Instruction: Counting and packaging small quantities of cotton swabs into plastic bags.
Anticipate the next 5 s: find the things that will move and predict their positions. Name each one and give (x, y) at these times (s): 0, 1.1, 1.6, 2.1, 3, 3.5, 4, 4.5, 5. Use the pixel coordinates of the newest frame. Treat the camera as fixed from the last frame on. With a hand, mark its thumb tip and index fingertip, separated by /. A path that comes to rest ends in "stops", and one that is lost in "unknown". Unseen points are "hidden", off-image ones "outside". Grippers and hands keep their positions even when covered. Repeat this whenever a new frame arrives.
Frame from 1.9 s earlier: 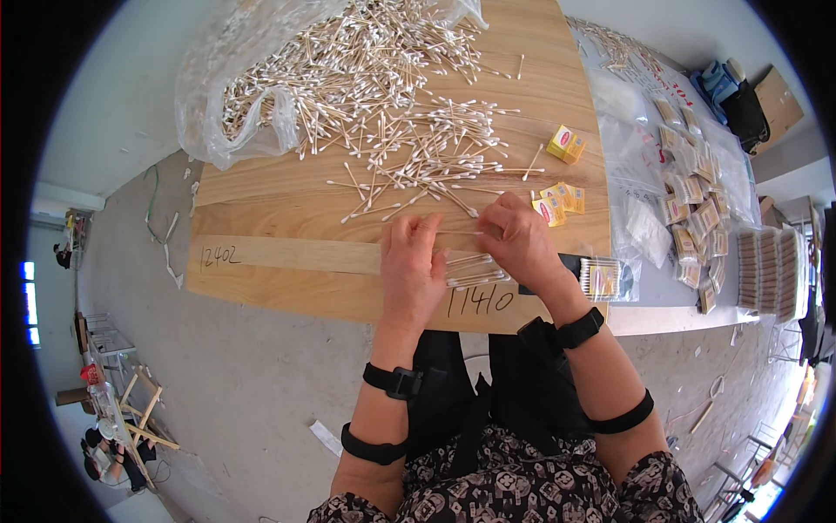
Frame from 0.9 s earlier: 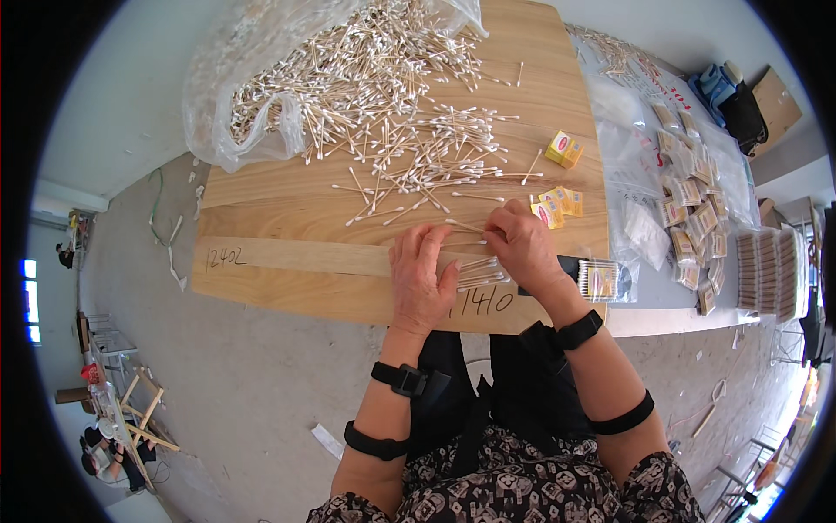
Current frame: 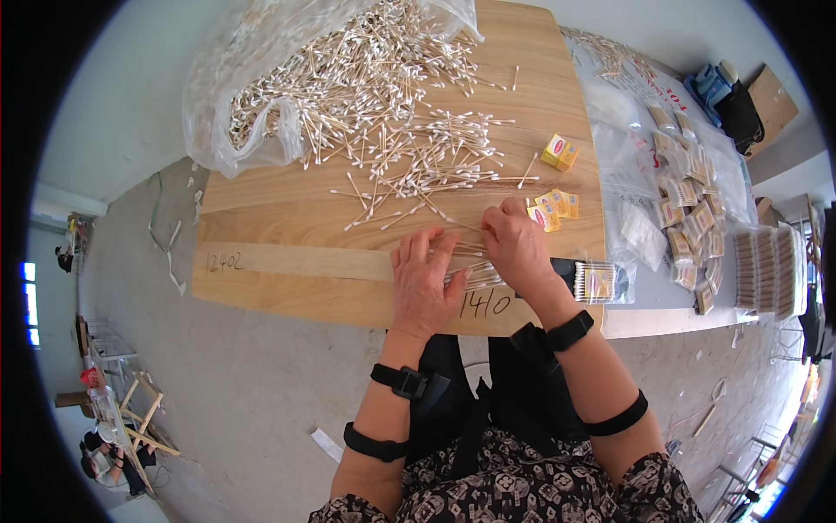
bunch of cotton swabs: (478, 271) (486, 269) (480, 274) (494, 272) (493, 275) (494, 271) (495, 260) stops
left hand: (464, 272)/(456, 236) (489, 297)/(469, 244) (476, 276)/(444, 228) (488, 268)/(463, 223) (503, 302)/(487, 252) unknown
right hand: (488, 227)/(491, 228) (498, 240)/(500, 238) (536, 254)/(524, 234) (543, 250)/(527, 227) (488, 319)/(505, 256) (495, 341)/(510, 258) (515, 298)/(515, 263) (519, 271)/(521, 268) (517, 258)/(515, 259)

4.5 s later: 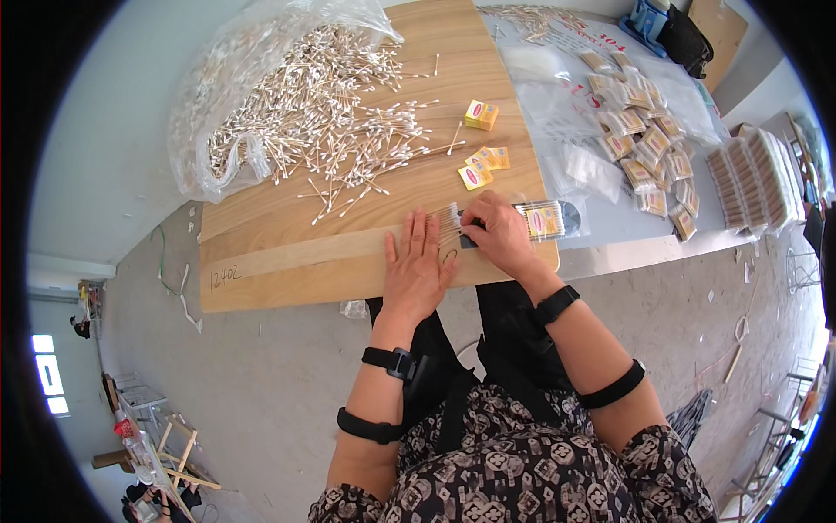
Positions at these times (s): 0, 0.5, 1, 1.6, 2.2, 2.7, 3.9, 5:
small clear bag of swabs with yellow label: (543, 221) (543, 221) (543, 221) (543, 221) (538, 221) (533, 222) (550, 217) (527, 215)
right hand: (469, 228)/(471, 226) (468, 219)/(467, 221) (465, 232)/(449, 209) (445, 264)/(449, 211) unknown

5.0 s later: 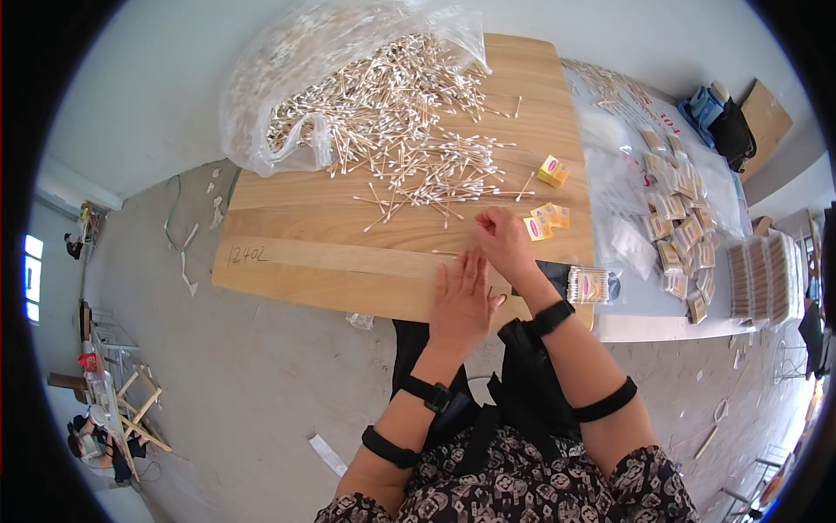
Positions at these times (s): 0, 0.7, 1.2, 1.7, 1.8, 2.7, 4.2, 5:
bunch of cotton swabs: hidden (462, 249) (467, 255) (476, 253) (478, 253) (477, 254) (481, 248) (480, 246)
right hand: (474, 228)/(481, 220) (493, 250)/(497, 246) (472, 227)/(475, 222) (493, 235)/(496, 233) (482, 226)/(485, 223) (456, 217)/(464, 217) (473, 208)/(473, 203) (479, 206)/(479, 201)

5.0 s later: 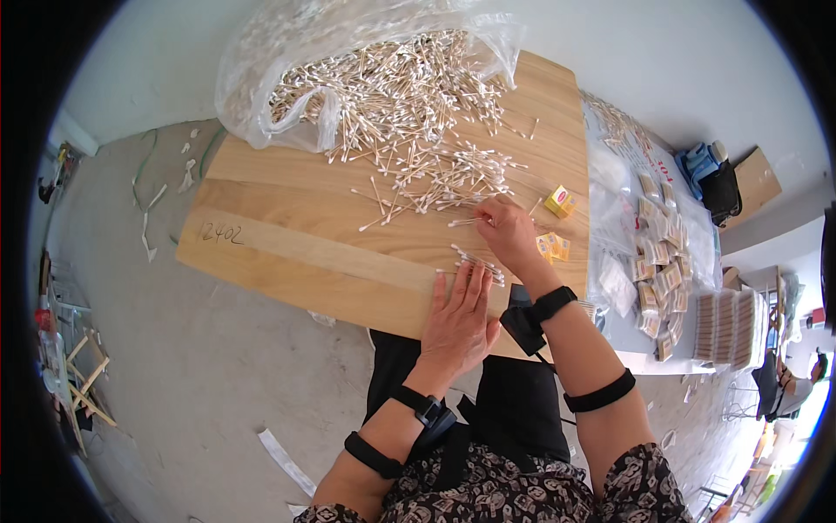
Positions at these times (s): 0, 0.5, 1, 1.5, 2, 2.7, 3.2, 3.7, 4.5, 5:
bunch of cotton swabs: (475, 264) (468, 261) (477, 264) (464, 258) (484, 278) stops
right hand: (479, 223)/(480, 217) (482, 248)/(484, 248) (505, 237)/(504, 232) (476, 247)/(476, 244) (467, 211)/(466, 204) (476, 225)/(475, 221) (482, 251)/(480, 247) (487, 233)/(484, 232) (483, 239)/(487, 238) (491, 250)/(496, 249)

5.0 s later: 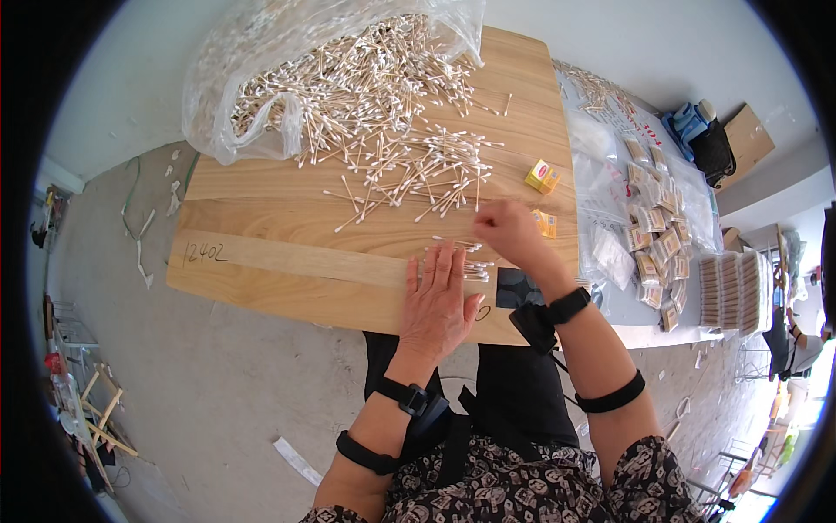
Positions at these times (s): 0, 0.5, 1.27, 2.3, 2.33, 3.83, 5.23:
bunch of cotton swabs: (469, 267) (470, 267) (476, 285) (474, 281) (474, 281) (483, 285) (489, 286)
left hand: (476, 297)/(459, 249) (482, 298)/(461, 248) (486, 317)/(469, 269) (449, 260)/(438, 230) (452, 261)/(440, 230) (456, 258)/(442, 228) (490, 328)/(476, 275)
right hand: (474, 235)/(479, 233) (512, 238)/(516, 241) (518, 272)/(513, 260) (521, 260)/(503, 242) (521, 259)/(504, 241) (530, 260)/(514, 239) (485, 345)/(505, 277)

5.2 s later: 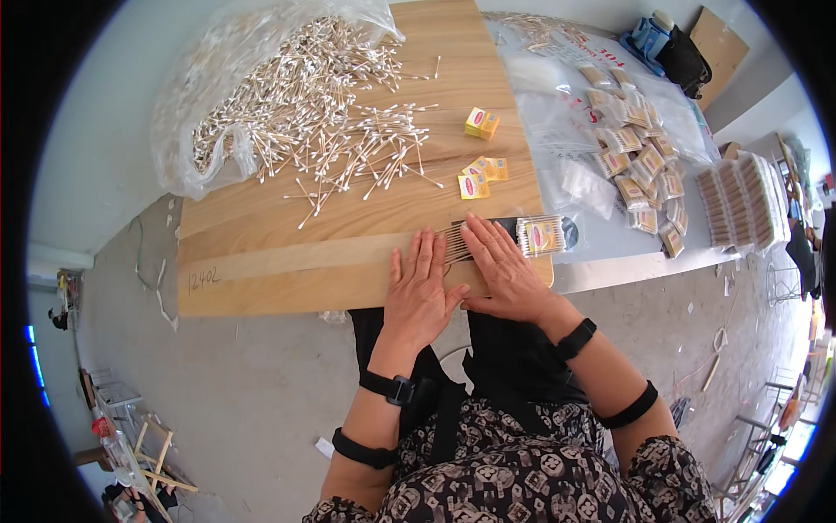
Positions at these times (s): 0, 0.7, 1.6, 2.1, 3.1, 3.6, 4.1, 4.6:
bunch of cotton swabs: (453, 243) (470, 239) (504, 236) (503, 238) hidden hidden hidden hidden
flat black guide plate: (506, 230) (506, 230) (506, 230) (506, 230) (477, 237) (515, 237) (481, 238) (481, 238)
left hand: (465, 285)/(438, 236) (475, 283)/(456, 232) (515, 255)/(496, 208) (473, 208)/(472, 187) (492, 224)/(496, 213) (485, 225)/(481, 200) (453, 165)/(452, 174) (361, 144)/(387, 142)
right hand: (463, 304)/(464, 230) (523, 259)/(536, 207) (526, 252)/(539, 209) (556, 208)/(551, 210) (562, 214)/(553, 216) (565, 221)/(557, 221) (584, 225)/(589, 213) (582, 230)/(582, 220)

